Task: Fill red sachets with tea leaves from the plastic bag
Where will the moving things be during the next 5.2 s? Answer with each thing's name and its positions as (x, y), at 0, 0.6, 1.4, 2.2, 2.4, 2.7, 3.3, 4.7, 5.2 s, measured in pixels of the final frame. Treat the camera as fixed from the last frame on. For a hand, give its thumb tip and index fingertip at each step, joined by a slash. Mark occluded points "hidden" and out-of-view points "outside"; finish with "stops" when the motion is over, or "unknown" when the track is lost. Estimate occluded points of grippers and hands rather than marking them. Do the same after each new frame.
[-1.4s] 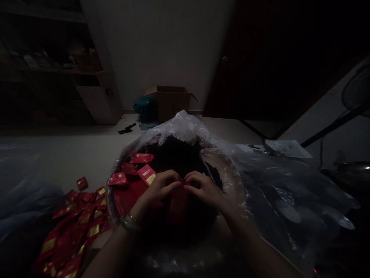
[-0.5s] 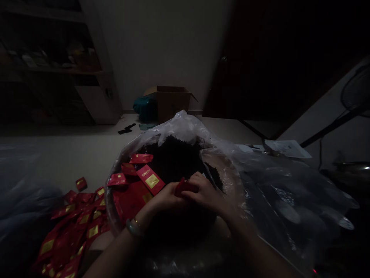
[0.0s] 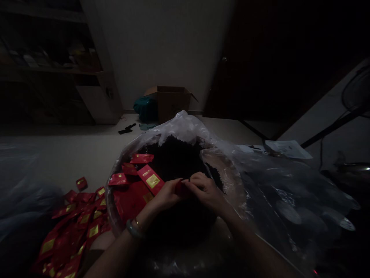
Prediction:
red sachet with gold label: (180, 188) (180, 187) (180, 195) (185, 207) (185, 208) (183, 206) (183, 203) (181, 198) (184, 203)
left hand: (189, 195)/(187, 189) (191, 196)/(189, 188) (184, 180)/(186, 179) (186, 201)/(185, 202) (184, 210)/(183, 202) (187, 199)/(178, 197) (181, 192)/(185, 194) (185, 182)/(181, 182) (188, 183)/(185, 177)
right hand: (185, 183)/(185, 193) (186, 191)/(182, 188) (184, 186)/(185, 190) (188, 206)/(192, 205) (187, 199)/(194, 199) (184, 198)/(192, 197) (187, 193)/(190, 194) (187, 183)/(184, 179) (186, 181)/(185, 183)

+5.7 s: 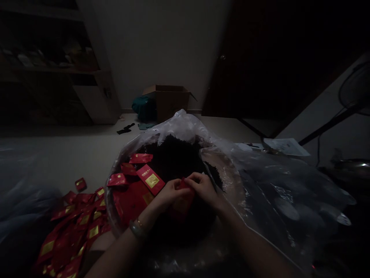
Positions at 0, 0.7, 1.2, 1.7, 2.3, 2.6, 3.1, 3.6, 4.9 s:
red sachet with gold label: (183, 201) (179, 190) (178, 190) (181, 196) (181, 202) (182, 205) (181, 200) (182, 200) (184, 196)
black handheld heat sealer: hidden (206, 181) (202, 170) (189, 183) (191, 182) (191, 182) (191, 180) (191, 181) (200, 181)
left hand: (192, 191)/(189, 189) (189, 184)/(185, 182) (189, 186)/(184, 183) (193, 195)/(190, 190) unknown
right hand: (184, 180)/(185, 184) (202, 189)/(204, 182) (199, 176)/(198, 168) (190, 187)/(186, 186) (191, 185)/(188, 186) (191, 186)/(186, 183) (191, 181)/(187, 181) (190, 183)/(187, 182) (192, 176)/(191, 178)

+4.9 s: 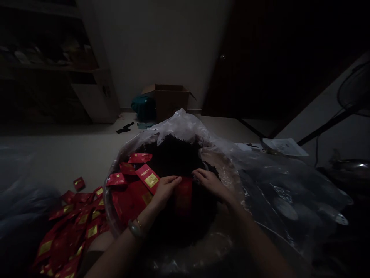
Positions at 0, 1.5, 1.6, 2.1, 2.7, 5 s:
red sachet with gold label: (183, 196) outside outside hidden hidden hidden
red sachet with gold label: (149, 178) hidden (152, 180) (159, 178) (181, 186) (184, 181)
left hand: (184, 178)/(184, 181) (159, 171)/(156, 168) (150, 171)/(142, 163) (157, 172)/(159, 161) (182, 184)/(183, 179) (179, 189)/(184, 172)
right hand: (192, 175)/(190, 178) (198, 169)/(193, 168) (195, 171)/(192, 169) (189, 178)/(186, 168) (191, 176)/(186, 175) unknown

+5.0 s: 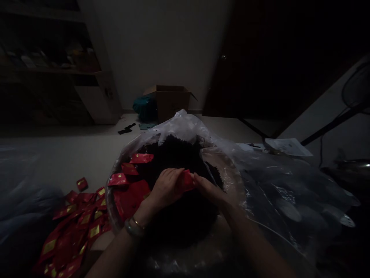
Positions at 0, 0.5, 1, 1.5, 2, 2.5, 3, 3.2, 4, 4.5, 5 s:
red sachet with gold label: (185, 181) (182, 181) (167, 176) (169, 182) (174, 189) (185, 202) (181, 206) (176, 210) (183, 209) (184, 190) (186, 185)
left hand: (180, 189)/(185, 172) (177, 187)/(178, 172) (173, 178)/(164, 167) (165, 176)/(167, 170) (169, 180)/(174, 179) (185, 193)/(191, 194) (185, 194)/(187, 198) (187, 195)/(188, 198) (189, 189)/(191, 191) (189, 191)/(187, 179) (189, 192)/(188, 176)

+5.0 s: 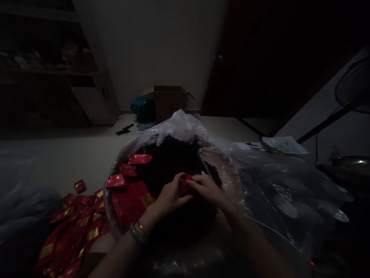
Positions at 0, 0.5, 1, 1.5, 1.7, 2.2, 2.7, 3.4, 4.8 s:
left hand: (188, 192)/(186, 176) (183, 178)/(185, 184) (183, 179)/(183, 184) (190, 199)/(191, 188) (191, 200)/(192, 187) (192, 198)/(192, 187) (193, 196)/(193, 184) (183, 177)/(184, 178) (188, 189)/(187, 183)
right hand: (186, 180)/(190, 191) (187, 181)/(189, 190) (187, 187)/(187, 195) (190, 178)/(188, 179) (191, 178)/(188, 180) (190, 180)/(187, 175) (190, 182)/(183, 177) (186, 178)/(187, 182) (202, 184)/(202, 177)

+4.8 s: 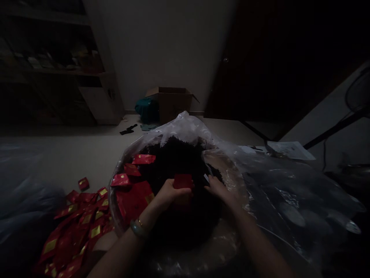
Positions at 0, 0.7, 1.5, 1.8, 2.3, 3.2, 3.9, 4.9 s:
red sachet with gold label: (183, 191) (185, 196) (187, 195) (186, 200) (185, 200) (185, 205) (181, 197) (205, 180)
black handheld heat sealer: (208, 181) (195, 185) (198, 185) (195, 184) (194, 184) (194, 183) (207, 180) (220, 199)
left hand: (193, 191)/(192, 184) (197, 202)/(196, 197) (197, 201)/(194, 199) (195, 203)/(195, 197) (197, 199)/(195, 195) (184, 174)/(191, 191) (188, 180)/(189, 183) (194, 195)/(198, 197)
right hand: (205, 187)/(205, 180) (193, 193)/(187, 183) (197, 196)/(191, 181) (194, 191)/(189, 181) (194, 189)/(188, 180) (194, 188)/(189, 181) (204, 185)/(205, 180) (213, 164)/(214, 167)

